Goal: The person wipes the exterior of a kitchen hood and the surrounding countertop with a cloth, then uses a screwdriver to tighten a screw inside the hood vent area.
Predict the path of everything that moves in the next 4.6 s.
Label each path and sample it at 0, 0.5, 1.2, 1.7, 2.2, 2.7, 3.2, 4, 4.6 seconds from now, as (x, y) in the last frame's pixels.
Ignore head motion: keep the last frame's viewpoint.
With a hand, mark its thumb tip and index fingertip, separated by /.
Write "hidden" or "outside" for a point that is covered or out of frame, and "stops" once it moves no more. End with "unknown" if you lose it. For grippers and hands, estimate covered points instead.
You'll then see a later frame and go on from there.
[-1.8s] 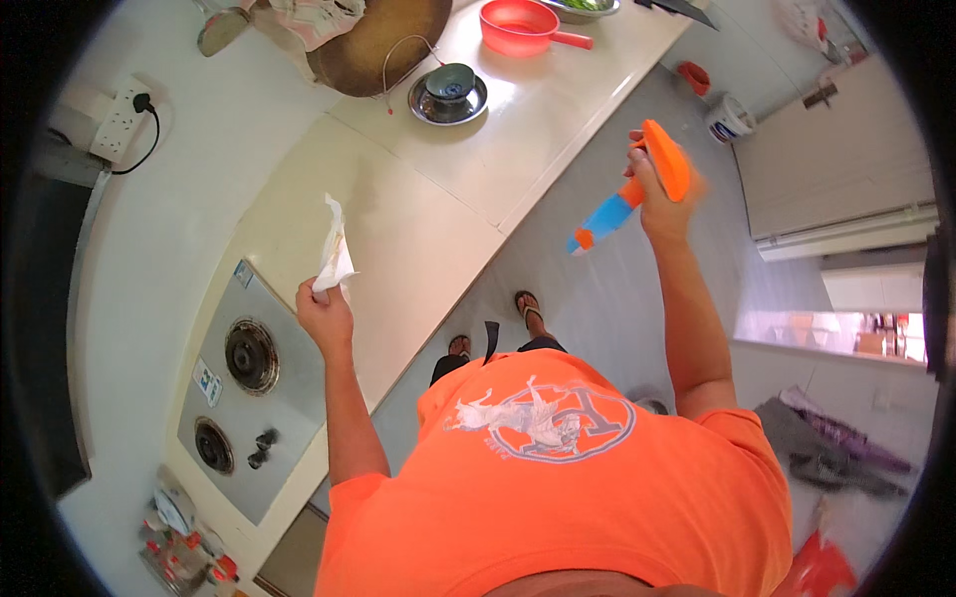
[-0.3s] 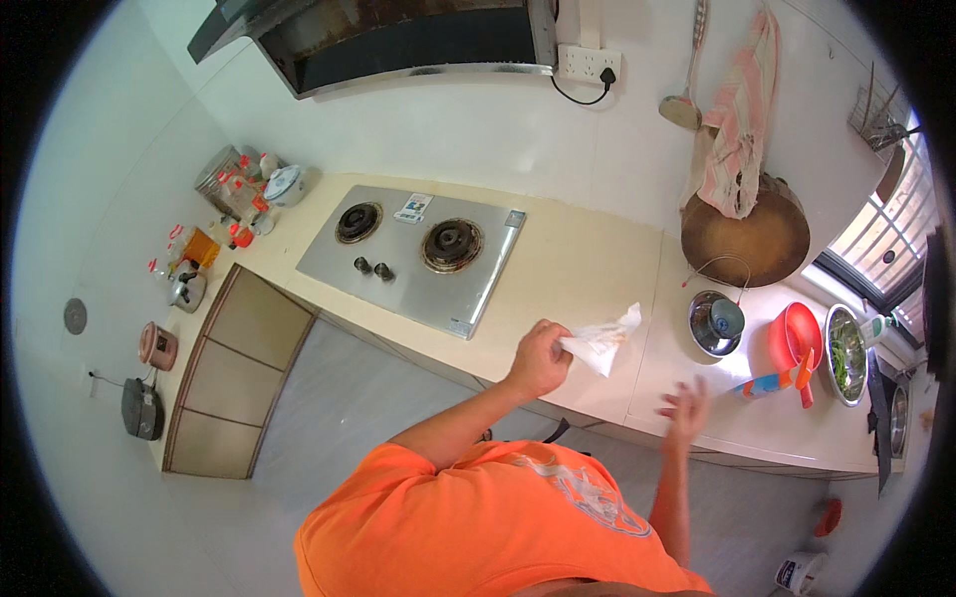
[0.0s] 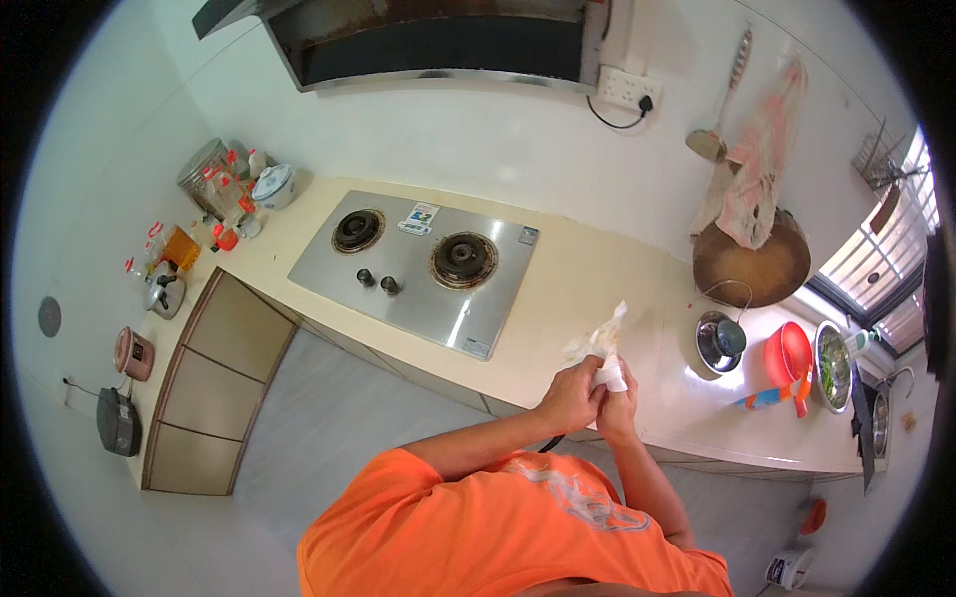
white cleaning wipe: (603, 349) (528, 319) (514, 326) (551, 341) (466, 285) (461, 290) (439, 297) (388, 260) (324, 151)
left hand: (602, 387)/(601, 369) (518, 362)/(517, 338) (533, 369)/(534, 352) (510, 333)/(503, 326) (457, 319)/(462, 300) (417, 290)/(426, 300) (413, 275)/(430, 282) (359, 231)/(382, 235) (306, 144)/(319, 140)
right hand: (611, 367)/(603, 358) (543, 339)/(539, 331) (554, 339)/(536, 335) (582, 333)/(568, 325) (483, 289)/(474, 289) (486, 281)/(492, 268) (480, 287)/(481, 280) (439, 254)/(438, 256) (457, 281)/(453, 289)

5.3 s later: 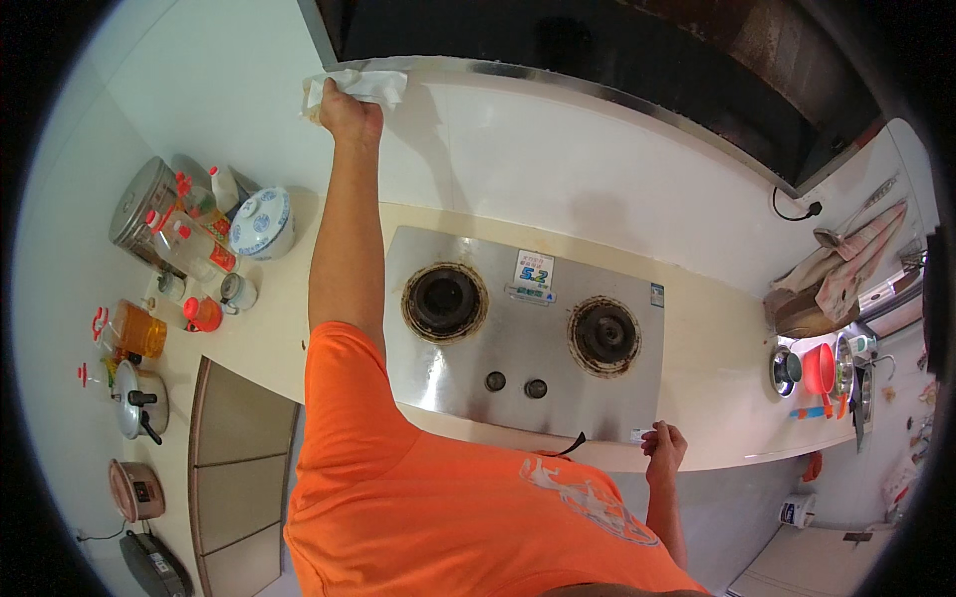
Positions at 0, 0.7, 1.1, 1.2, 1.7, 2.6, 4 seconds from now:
white cleaning wipe: (358, 90) (411, 86) (532, 92) (578, 106) (722, 160) (742, 200) (567, 165)
left hand: (328, 78)/(337, 69) (427, 65)/(416, 60) (559, 82)/(547, 70) (611, 98)/(597, 85) (746, 167)/(742, 155) (735, 180)/(738, 172) (569, 136)/(551, 132)
right hand: (662, 421)/(653, 425) (670, 436)/(662, 441) (682, 438)/(674, 443) (688, 442)/(680, 447) (699, 454)/(692, 461) (691, 456)/(683, 461) (677, 387)/(670, 386)

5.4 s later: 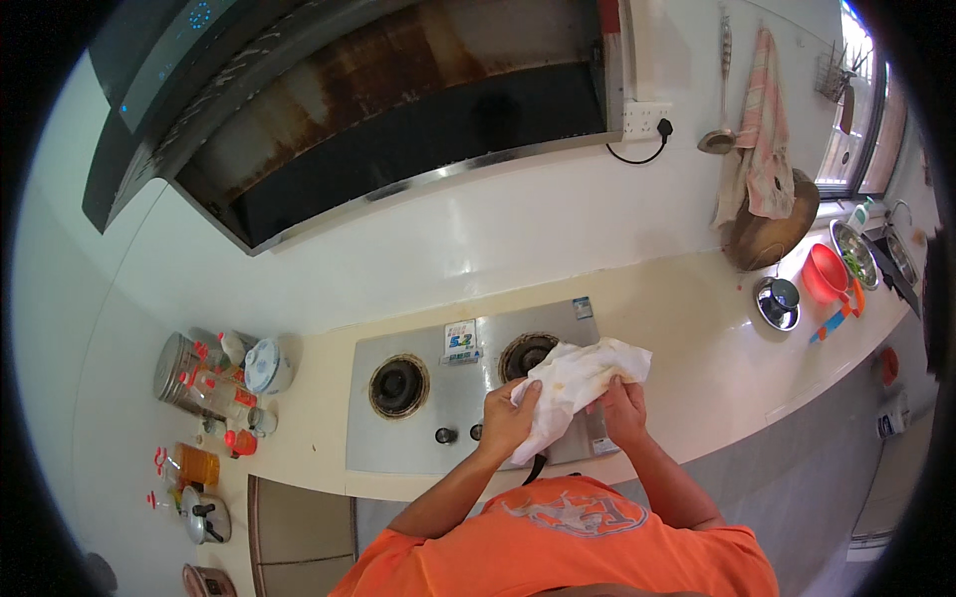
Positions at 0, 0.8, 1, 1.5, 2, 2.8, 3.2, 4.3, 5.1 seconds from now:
white cleaning wipe: (572, 387) (550, 443) (535, 455) (515, 449) (466, 464) (446, 470) (444, 472) (376, 467) (337, 451)
crumpled stained white wipe: hidden (617, 353) (620, 356) (696, 116) outside outside outside hidden (237, 78)
left hand: (538, 384)/(541, 387) (540, 411)/(537, 416) (523, 418)/(524, 420) (500, 421)/(503, 418) (446, 435)/(450, 434) (423, 444)/(426, 445) (419, 450)/(421, 449) (358, 446)/(364, 447) (324, 432)/(330, 431)
right hand: (613, 374)/(596, 377) (614, 353)/(607, 355) (625, 341)/(616, 353) (692, 133)/(687, 121) outside outside (357, 7)/outside (282, 30)/(300, 18) (239, 65)/(231, 57)

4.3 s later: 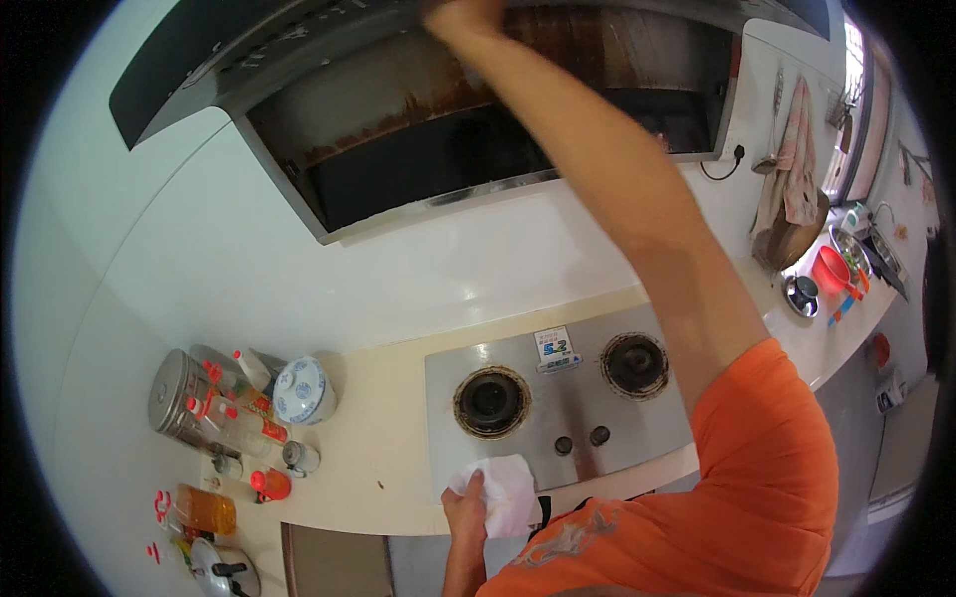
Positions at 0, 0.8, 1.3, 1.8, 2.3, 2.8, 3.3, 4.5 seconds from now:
white cleaning wipe: (500, 493) (438, 484) (425, 498) (430, 484) (422, 509) (442, 481) (511, 460) (572, 465)
crumpled stained white wipe: hidden outside (217, 95) (441, 3) (218, 106) (301, 57) (483, 6) hidden
left hand: (476, 473)/(478, 473) (419, 463)/(421, 461) (404, 478)/(405, 475) (409, 467)/(412, 465) (400, 493)/(402, 491) (421, 459)/(424, 459) (494, 439)/(495, 439) (556, 443)/(556, 444)
right hand: outside outside (211, 104)/(224, 80) outside (226, 94)/(235, 84) (326, 74)/(327, 51) (498, 29)/(499, 7) (694, 31)/(695, 27)

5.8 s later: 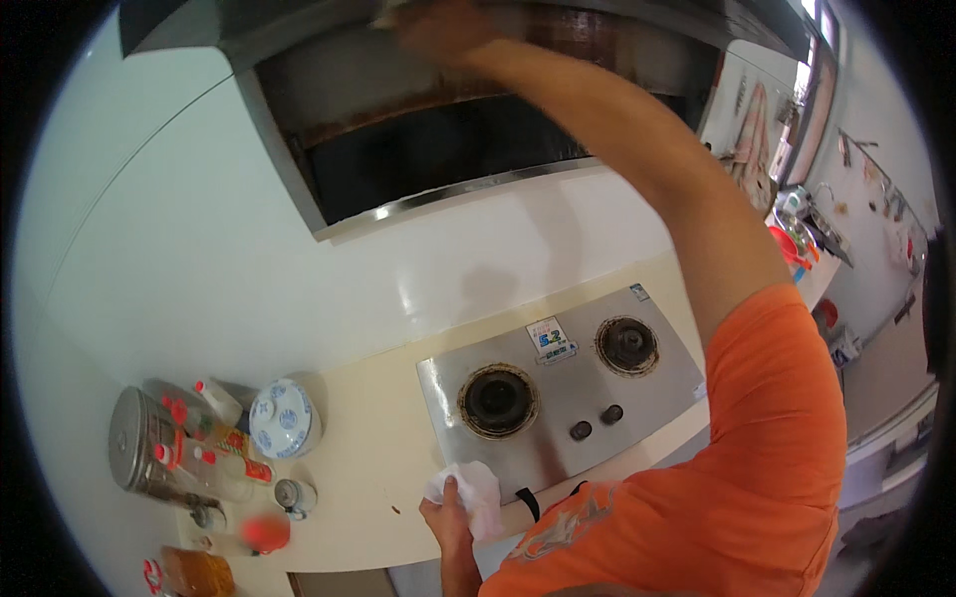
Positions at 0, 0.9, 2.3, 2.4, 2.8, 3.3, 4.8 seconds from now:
white cleaning wipe: (472, 497) (381, 427) (395, 496) (392, 498) (395, 496) (378, 506) (410, 514)
crumpled stained white wipe: (388, 15) (428, 73) (263, 40) (267, 51) (253, 55) (301, 196) (284, 120)
left hand: (455, 476)/(457, 473) (373, 414)/(365, 406) (386, 483)/(390, 476) (382, 485)/(386, 479) (382, 484)/(385, 476) (367, 493)/(370, 487) (393, 501)/(388, 495)
right hand: (418, 24)/(417, 11) (434, 71)/(438, 62) (281, 53)/(262, 47) (293, 49)/(263, 48) (269, 69)/(258, 60) (318, 201)/(307, 192) (291, 145)/(291, 137)

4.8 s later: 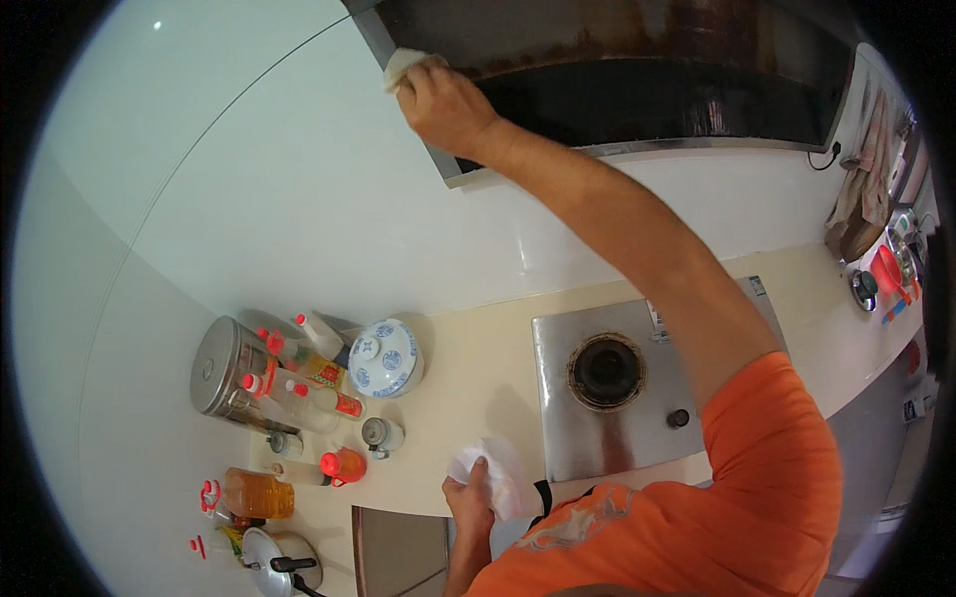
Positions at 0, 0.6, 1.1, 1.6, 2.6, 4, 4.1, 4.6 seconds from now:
white cleaning wipe: (494, 475) (521, 484) (554, 480) (610, 477) (695, 450) (718, 433) (722, 430) (728, 422)
crumpled stained white wipe: (406, 67) (432, 138) (529, 122) (695, 123) hidden (814, 131) stops
left hand: (481, 460)/(478, 453) (507, 467)/(505, 464) (543, 466)/(539, 459) (601, 463)/(592, 454) (685, 437)/(676, 433) (713, 419)/(701, 415) (716, 414)/(705, 410) (719, 408)/(708, 405)
right hand: (416, 93)/(416, 85) (446, 164)/(445, 154) (539, 141)/(538, 132) (706, 130)/(705, 120) (837, 60)/(838, 46) (818, 147)/(814, 138) stops

